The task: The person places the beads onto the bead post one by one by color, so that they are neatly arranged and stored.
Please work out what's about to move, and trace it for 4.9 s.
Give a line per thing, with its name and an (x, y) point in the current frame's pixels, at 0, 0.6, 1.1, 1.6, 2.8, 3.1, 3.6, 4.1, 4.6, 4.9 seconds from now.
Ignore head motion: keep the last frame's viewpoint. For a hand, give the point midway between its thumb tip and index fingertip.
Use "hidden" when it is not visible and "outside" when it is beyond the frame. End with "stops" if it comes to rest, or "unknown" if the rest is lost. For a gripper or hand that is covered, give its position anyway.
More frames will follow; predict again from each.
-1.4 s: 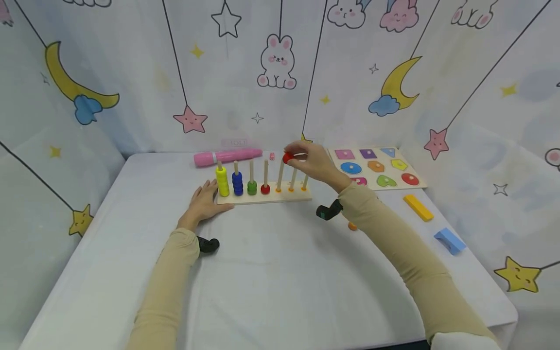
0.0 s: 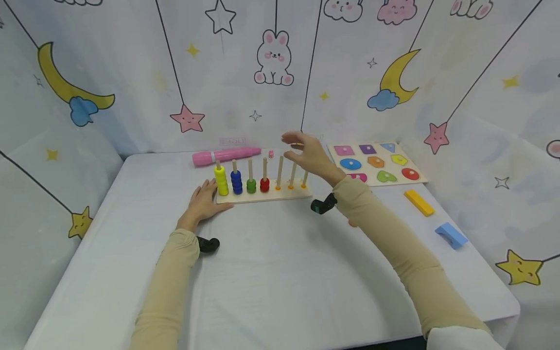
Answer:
orange bead: (404, 241) (404, 241) (404, 241) (403, 242) (344, 183) (313, 158) (284, 151) (282, 156) (276, 187) (276, 187)
right hand: (285, 146) (382, 194) (400, 238) (403, 239) (344, 179) (313, 154) (283, 147) (280, 152) (281, 152) (293, 147)

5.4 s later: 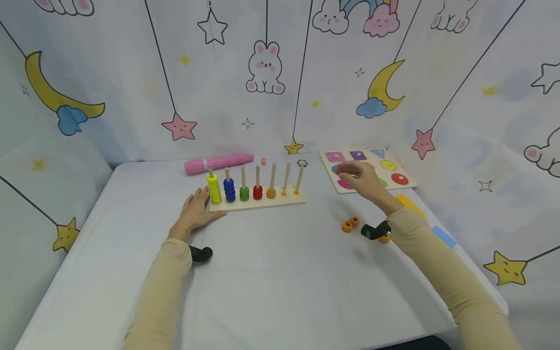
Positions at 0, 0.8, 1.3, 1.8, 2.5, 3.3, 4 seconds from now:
orange bead: (384, 239) (384, 239) (382, 237) (380, 228) (333, 174) (275, 161) (272, 164)
right hand: (341, 171) (380, 230) (380, 236) (378, 226) (332, 171) (273, 157) (271, 159)

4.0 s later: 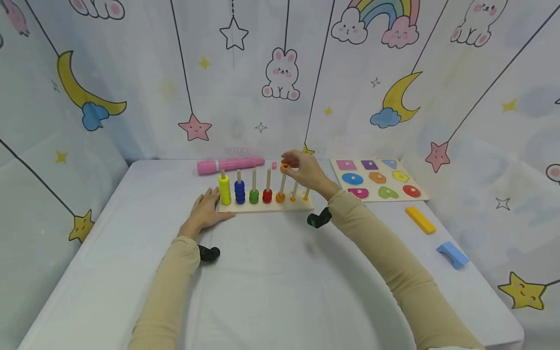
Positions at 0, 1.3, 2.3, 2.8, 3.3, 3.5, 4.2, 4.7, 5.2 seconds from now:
orange bead: (284, 168) (282, 193) stops
orange bead: (363, 231) (363, 231) (363, 233) (364, 227) (327, 173) (308, 161) (286, 167) (283, 188) (283, 188)
right hand: (283, 164) (355, 207) (366, 231) (363, 225) (329, 171) (311, 159) (286, 164) (285, 164) (300, 163)

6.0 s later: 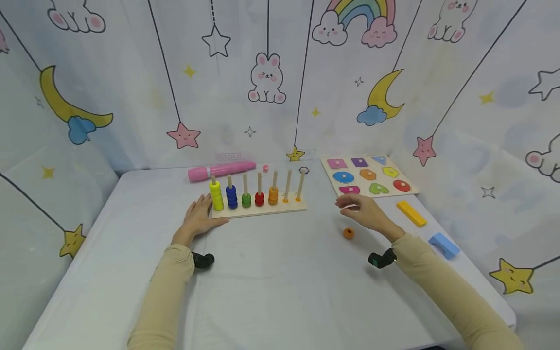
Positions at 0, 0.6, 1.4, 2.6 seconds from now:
orange bead: (348, 233) (348, 233) (335, 209) (275, 168)
right hand: (341, 208) (345, 234) (333, 209) (273, 165)

